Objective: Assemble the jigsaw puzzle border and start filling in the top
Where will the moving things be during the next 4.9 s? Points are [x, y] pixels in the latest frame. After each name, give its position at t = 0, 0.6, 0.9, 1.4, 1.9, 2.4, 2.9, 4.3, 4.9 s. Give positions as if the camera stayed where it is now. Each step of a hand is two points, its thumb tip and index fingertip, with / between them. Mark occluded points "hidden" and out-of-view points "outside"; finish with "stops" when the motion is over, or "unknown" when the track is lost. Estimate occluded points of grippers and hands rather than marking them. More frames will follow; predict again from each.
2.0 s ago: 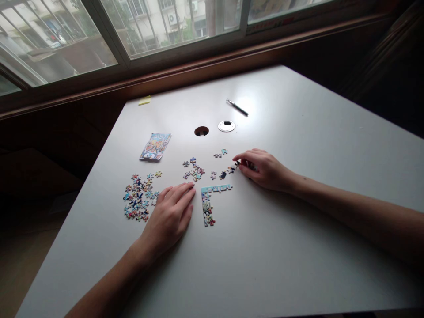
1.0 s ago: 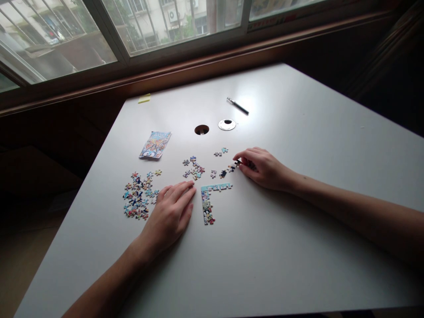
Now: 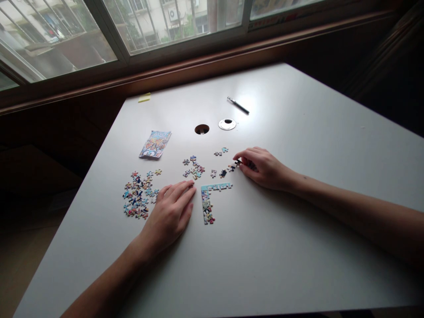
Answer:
small multicolored jigsaw edge piece: [190, 178] [190, 178] [190, 178] [190, 178] [190, 178] [188, 187] [187, 197] [204, 230] [204, 226]
left hand: [190, 203]/[199, 189] [190, 203]/[199, 189] [190, 203]/[199, 189] [190, 203]/[199, 190] [190, 203]/[195, 185] [189, 201]/[196, 194] [186, 201]/[192, 188] [204, 230]/[208, 221] [203, 226]/[213, 222]

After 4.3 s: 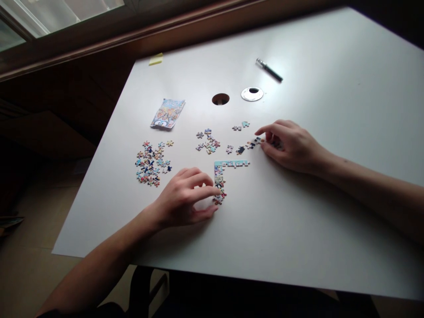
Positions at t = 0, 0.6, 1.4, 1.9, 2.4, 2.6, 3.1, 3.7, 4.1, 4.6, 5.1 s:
small multicolored jigsaw edge piece: [216, 202] [217, 199] [220, 204] [221, 205] [221, 205] [223, 194] stops
left hand: [216, 203]/[220, 195] [216, 199]/[226, 196] [222, 210]/[220, 203] [216, 206]/[221, 205] [217, 203]/[217, 200] [218, 199]/[220, 196] [224, 189]/[223, 172] [222, 187]/[221, 174] [222, 187]/[224, 172] [223, 189]/[224, 173] [207, 178]/[210, 177]
right hand: [263, 144]/[255, 138] [263, 145]/[255, 138] [263, 144]/[254, 138] [263, 144]/[255, 138] [264, 143]/[255, 138] [260, 154]/[252, 150] [254, 163]/[246, 160] [260, 163]/[248, 157] [264, 176]/[247, 161] [266, 171]/[254, 154] [277, 152]/[269, 146]

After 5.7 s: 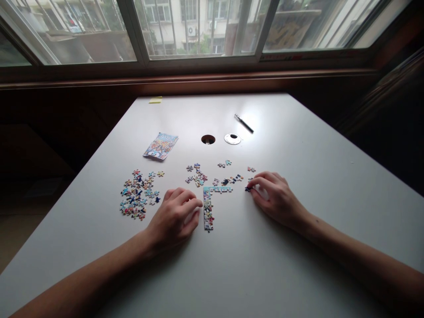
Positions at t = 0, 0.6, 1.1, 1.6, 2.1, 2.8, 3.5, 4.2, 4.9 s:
light blue jigsaw edge piece: [228, 163] [228, 163] [236, 165] [236, 181] [231, 186] stops
left hand: [197, 211]/[203, 208] [199, 214]/[209, 208] [200, 218]/[209, 212] [201, 222]/[213, 212] stops
right hand: [253, 190]/[249, 188] [237, 163]/[227, 161] [234, 166]/[234, 165] [242, 185]/[238, 185] [237, 189]/[234, 192] [236, 185]/[234, 188] [239, 189]/[237, 191] [240, 190]/[241, 191] [236, 188]/[242, 195]

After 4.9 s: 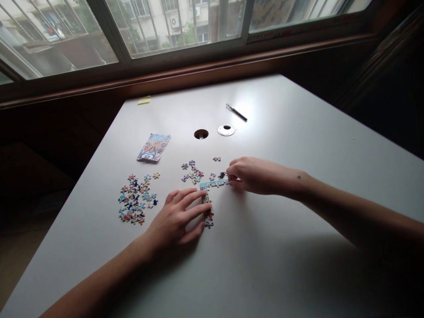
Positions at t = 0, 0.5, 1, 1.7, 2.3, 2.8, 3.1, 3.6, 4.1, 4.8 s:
left hand: [201, 221]/[212, 207] [204, 224]/[209, 204] [203, 222]/[209, 203] [202, 218]/[207, 203] [197, 214]/[204, 206] [187, 223]/[187, 224] [186, 224]/[183, 225] [185, 225]/[182, 225] [185, 226]/[182, 224] [185, 229]/[184, 224]
right hand: [233, 182]/[240, 188] [226, 180]/[231, 185] [226, 179]/[231, 186] [224, 186]/[223, 192] [224, 186]/[223, 192] [240, 157]/[235, 158] [250, 158]/[247, 156] [253, 160]/[250, 160] stops

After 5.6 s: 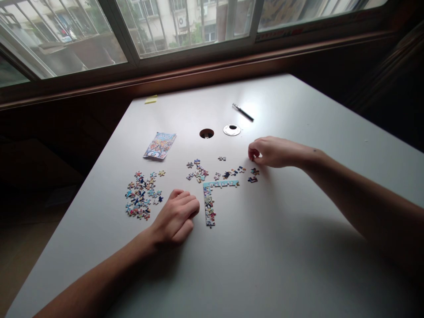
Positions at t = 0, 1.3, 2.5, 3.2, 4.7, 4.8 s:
right hand: [257, 161]/[254, 161] [251, 163]/[245, 161] [247, 158]/[245, 163] [248, 155]/[241, 156] stops

